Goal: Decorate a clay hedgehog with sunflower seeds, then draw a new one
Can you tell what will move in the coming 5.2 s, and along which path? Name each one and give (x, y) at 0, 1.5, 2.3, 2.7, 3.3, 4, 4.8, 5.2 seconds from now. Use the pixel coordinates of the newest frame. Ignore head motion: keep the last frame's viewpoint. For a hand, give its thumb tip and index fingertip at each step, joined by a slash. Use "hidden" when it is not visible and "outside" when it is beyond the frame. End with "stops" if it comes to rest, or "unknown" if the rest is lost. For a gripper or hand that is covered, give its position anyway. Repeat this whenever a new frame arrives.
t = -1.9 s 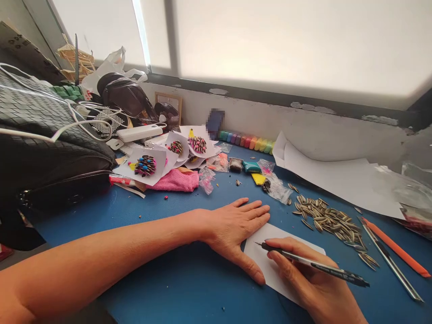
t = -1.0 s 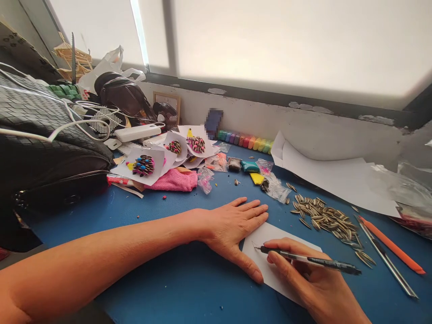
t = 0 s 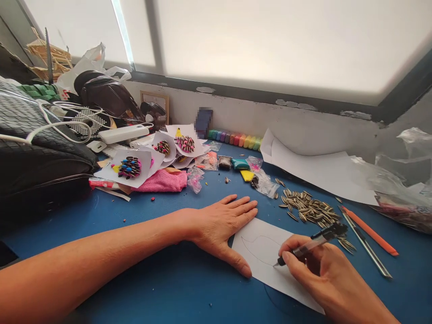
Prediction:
black and clear pen: (311, 245) (328, 239) (323, 242) (323, 243) (328, 241) (304, 255) (311, 263) (315, 260)
left hand: (254, 279)/(262, 211) (250, 283)/(267, 223) unknown
right hand: (281, 247)/(281, 265) (295, 244)/(299, 260) (295, 252)/(303, 272) (296, 252)/(302, 270) (291, 245)/(293, 261) (268, 247)/(264, 244) (269, 257)/(268, 265) (274, 251)/(274, 264)

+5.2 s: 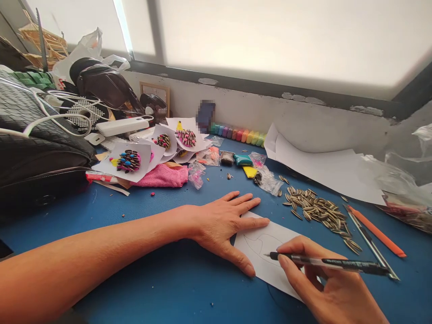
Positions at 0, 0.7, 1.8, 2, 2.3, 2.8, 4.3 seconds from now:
black and clear pen: (325, 263) (332, 240) (332, 237) (339, 235) (337, 241) (331, 243) (326, 249)
left hand: (253, 283)/(271, 222) (258, 267)/(264, 211) (262, 188)/(264, 182) (274, 188)/(264, 194) (275, 220)/(274, 219) (282, 229)/(290, 217) (280, 233)/(289, 223)
right hand: (280, 252)/(279, 265) (306, 232)/(310, 262) (309, 229)/(309, 254) (313, 228)/(315, 254) (309, 235)/(320, 261) (300, 242)/(310, 265) (294, 251)/(306, 272)

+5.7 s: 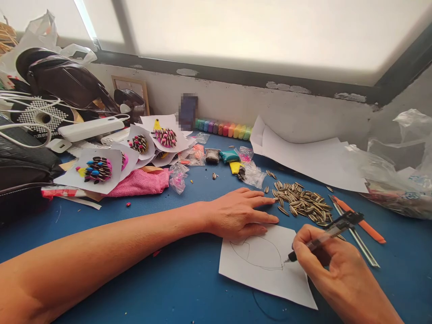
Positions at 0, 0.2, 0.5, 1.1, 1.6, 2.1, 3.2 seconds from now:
black and clear pen: (323, 238) (319, 240) (314, 242) (311, 245) (309, 246) (305, 247) (318, 249)
right hand: (291, 243)/(300, 263) (290, 243)/(301, 264) (288, 247)/(301, 267) (284, 248)/(294, 269) (278, 248)/(289, 272) (273, 248)/(282, 272) (274, 240)/(273, 252)

